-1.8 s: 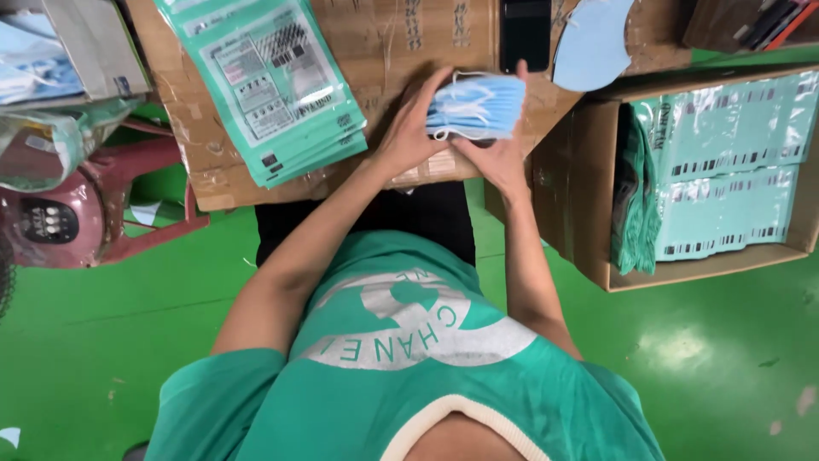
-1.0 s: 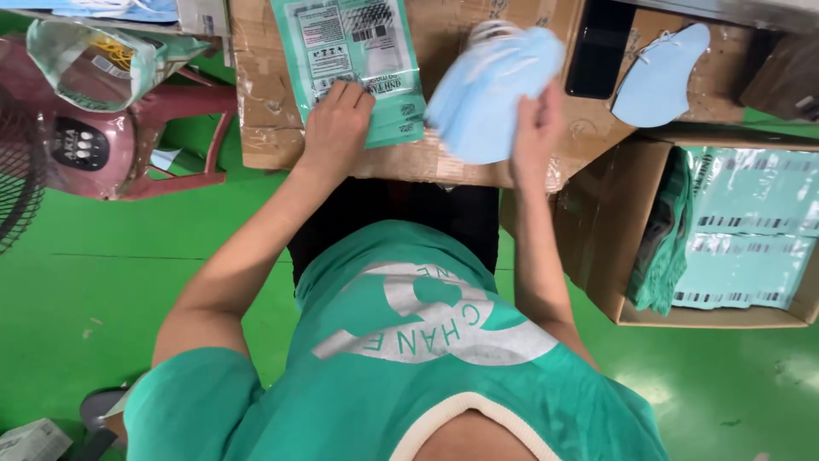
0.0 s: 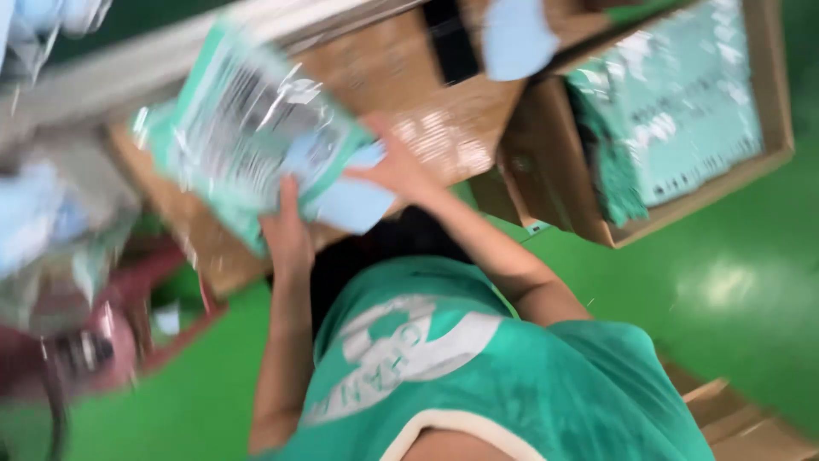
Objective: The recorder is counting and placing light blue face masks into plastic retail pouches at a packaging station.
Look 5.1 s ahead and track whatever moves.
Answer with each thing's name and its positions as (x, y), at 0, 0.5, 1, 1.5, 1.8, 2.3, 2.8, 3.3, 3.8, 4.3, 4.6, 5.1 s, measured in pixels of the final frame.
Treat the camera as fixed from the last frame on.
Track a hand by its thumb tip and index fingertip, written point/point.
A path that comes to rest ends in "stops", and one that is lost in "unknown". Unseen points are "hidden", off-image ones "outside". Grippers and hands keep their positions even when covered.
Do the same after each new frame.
stack of light blue masks: (338, 183) (301, 140) (365, 164) (361, 204) (363, 214) (372, 140) hidden hidden hidden hidden hidden hidden
green plastic mask pouch: (262, 122) (248, 125) (356, 163) (357, 189) (363, 200) (385, 130) outside hidden hidden hidden hidden hidden
stack of light blue masks: hidden (36, 12) (36, 12) (36, 12) (36, 12) (36, 12) (266, 67) (450, 110) (440, 129) (449, 85) (355, 140) (367, 99)
left hand: (289, 181)/(271, 162) (301, 175)/(294, 166) (347, 202)/(331, 165) (288, 192)/(293, 172) (308, 198)/(305, 188) (327, 141)/(300, 122) unknown
right hand: (346, 172)/(353, 129) (343, 174)/(328, 160) (367, 180)/(366, 155) (386, 150)/(381, 142) (376, 153)/(372, 143) (401, 97)/(406, 88) (353, 78)/(338, 40) (425, 133)/(433, 86) (414, 150)/(443, 73) (448, 99)/(450, 73) (358, 128)/(348, 106) (359, 100)/(345, 92)

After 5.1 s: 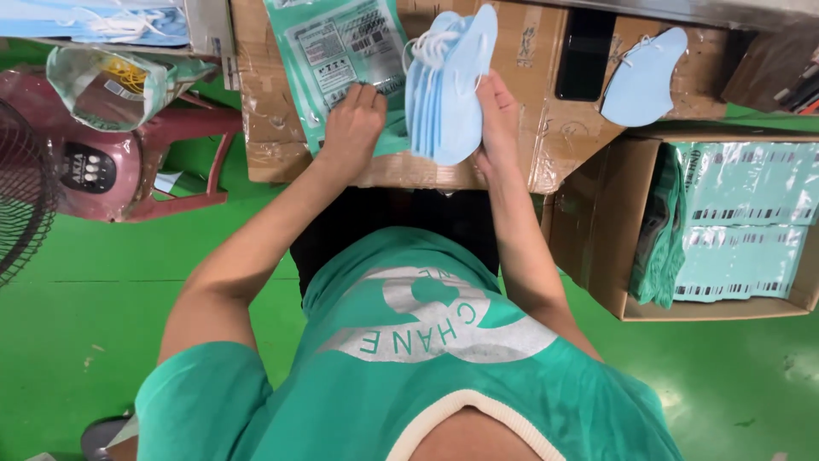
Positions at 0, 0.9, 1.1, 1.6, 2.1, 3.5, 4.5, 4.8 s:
stack of light blue masks: (450, 87) (435, 122) (365, 108) (331, 27) (332, 123) hidden hidden hidden
green plastic mask pouch: (346, 61) (437, 36) (370, 73) (408, 54) (462, 147) outside hidden hidden
stack of light blue masks: hidden hidden outside outside outside outside (548, 107) (543, 109)
left hand: (368, 121)/(377, 109) (390, 106)/(354, 71) (398, 119)/(383, 98) (425, 131)/(422, 112) (463, 143)/(469, 120) outside (511, 146)/(522, 70) (502, 144)/(521, 69)
right hand: (471, 84)/(461, 70) (462, 109)/(482, 85) (438, 99)/(477, 68) (445, 110)/(436, 95) (456, 155)/(468, 135) outside (512, 143)/(600, 91) (511, 140)/(587, 92)

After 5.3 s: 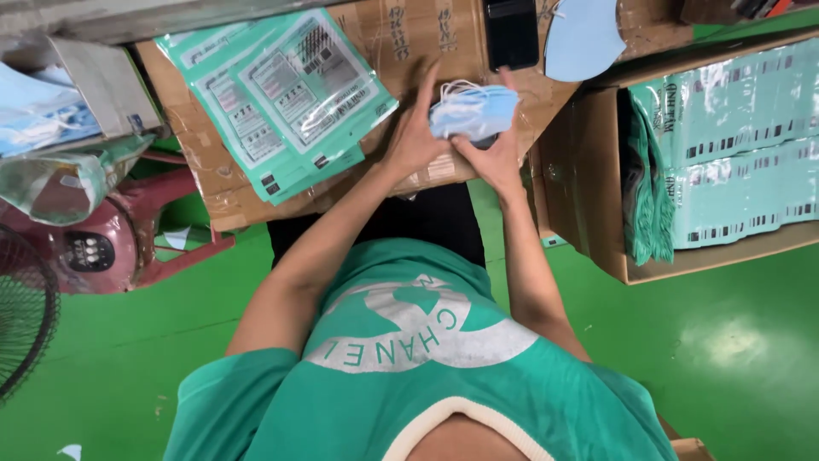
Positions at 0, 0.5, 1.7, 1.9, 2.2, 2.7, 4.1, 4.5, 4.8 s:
stack of light blue masks: (472, 111) (475, 94) (358, 121) (358, 124) (370, 142) (386, 130) (417, 143) (445, 168) (426, 168)
green plastic mask pouch: (311, 87) (314, 84) (294, 68) (288, 81) (323, 74) (328, 59) (358, 108) (375, 137) (363, 149)
left hand: (462, 142)/(435, 62) (376, 120)/(372, 91) (338, 120)/(334, 106) (330, 130)/(333, 114) (328, 99)/(318, 98) (332, 122)/(291, 91) (295, 97)/(293, 96) (321, 116)/(322, 109) (342, 135)/(341, 120)
right hand: (457, 134)/(504, 73) (502, 113)/(509, 92) (390, 97)/(387, 82) (382, 100)/(385, 75) (386, 119)/(393, 107) (397, 112)/(409, 85) (448, 65)/(472, 35) (431, 87)/(425, 85) (401, 110)/(398, 103)

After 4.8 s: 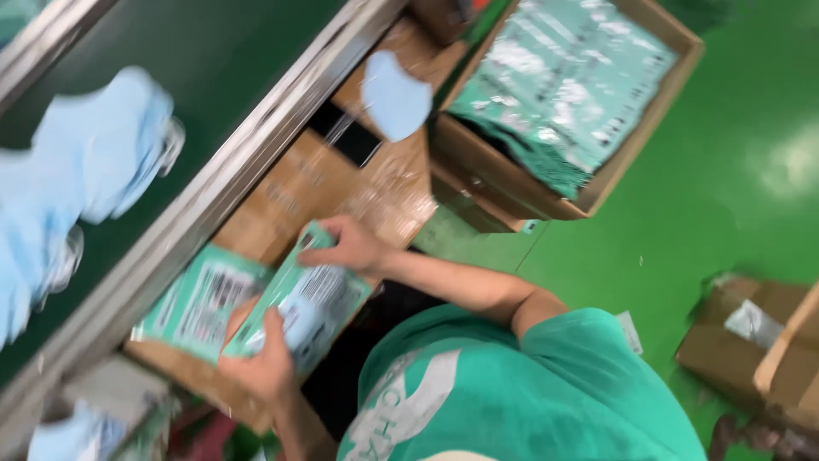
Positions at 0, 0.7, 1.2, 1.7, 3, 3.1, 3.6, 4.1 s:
green plastic mask pouch: (299, 302) outside outside outside hidden hidden hidden hidden
stack of light blue masks: (109, 141) (60, 137) (289, 245) (304, 235) (300, 230) (290, 239) (264, 272) (224, 348)
green plastic mask pouch: (215, 305) (215, 305) (215, 305) (215, 305) (215, 305) (215, 305) (181, 292) (179, 304)
left hand: (273, 310)/(265, 301) (159, 118)/(94, 78) (314, 234)/(292, 201) (356, 235)/(293, 191) (343, 229)/(280, 218) (332, 257)/(276, 239) (253, 306)/(250, 302) (247, 296)/(236, 288)
right hand: (303, 261)/(302, 256) (281, 190)/(257, 174) (349, 221)/(329, 187) (347, 234)/(335, 153) (367, 191)/(357, 176) (365, 193)/(356, 175) (310, 215)/(308, 194) (273, 265)/(268, 256)

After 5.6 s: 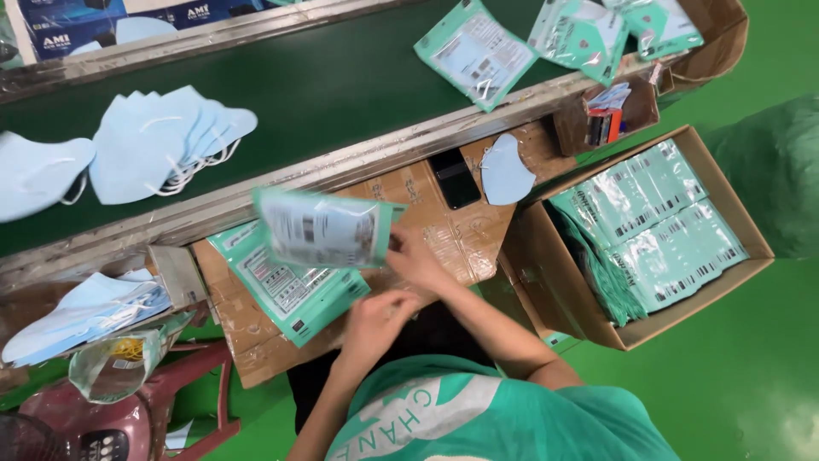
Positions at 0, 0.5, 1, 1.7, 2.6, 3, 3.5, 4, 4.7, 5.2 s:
stack of light blue masks: (326, 230) (362, 272) (364, 285) hidden hidden hidden hidden hidden hidden hidden
green plastic mask pouch: (326, 229) (360, 262) (361, 276) (395, 77) hidden hidden hidden hidden hidden hidden
stack of light blue masks: (166, 141) (166, 141) (166, 141) (146, 168) (396, 254) (399, 231) (432, 226) (445, 244) (394, 238) (401, 217)
green plastic mask pouch: (297, 284) (297, 284) (297, 284) (297, 284) (297, 284) (297, 284) (297, 284) (297, 284) (297, 284) (207, 249)
left hand: (410, 306)/(409, 296) (324, 264)/(320, 248) (331, 267)/(326, 258) (232, 158)/(167, 121) (404, 278)/(376, 223) (403, 264)/(379, 218) (411, 275)/(380, 223) (416, 278)/(385, 232) (392, 266)/(364, 247) (313, 291)/(308, 282)
right hand: (374, 247)/(367, 229) (399, 230)/(402, 207) (387, 242)/(388, 240) (366, 155)/(362, 122) (407, 275)/(401, 226) (399, 277)/(414, 203) (403, 266)/(431, 202) (410, 275)/(417, 218) (404, 265)/(408, 233) (433, 215)/(441, 194)

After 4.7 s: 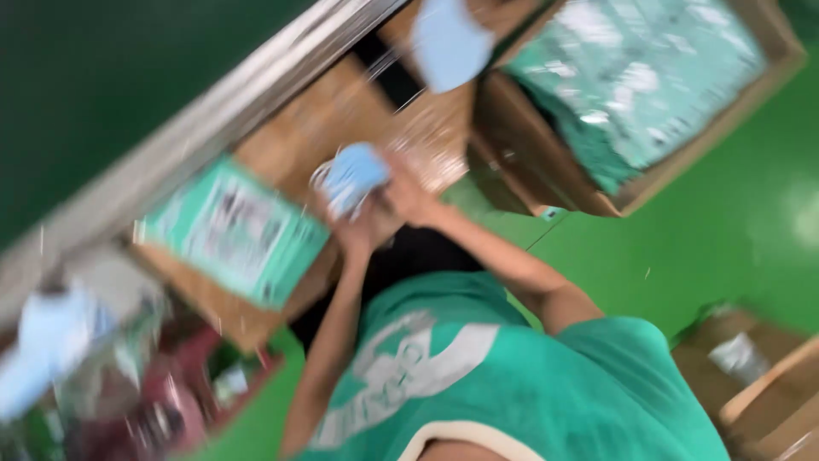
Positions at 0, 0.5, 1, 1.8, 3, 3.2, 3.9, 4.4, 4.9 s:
stack of light blue masks: (353, 179) (373, 143) (292, 236) (292, 240) (261, 157) (272, 199) (366, 232) (346, 227) hidden
green plastic mask pouch: (241, 233) (246, 225) (230, 216) (221, 230) (267, 150) (281, 191) (349, 219) (335, 215) (192, 2)
left hand: (370, 193)/(333, 179) (285, 249)/(276, 243) (282, 238)/(270, 224) (274, 242)/(265, 245) (371, 215)/(378, 211) (314, 242)/(302, 221) (281, 233)/(278, 224) (307, 220)/(299, 207) (179, 250)/(118, 242)
right hand: (382, 192)/(378, 153) (399, 132)/(404, 103) (309, 207)/(298, 197) (303, 218)/(308, 202) (328, 180)/(319, 168) (351, 188)/(344, 164) (355, 164)/(353, 162) (341, 191)/(356, 158) (255, 154)/(227, 135)

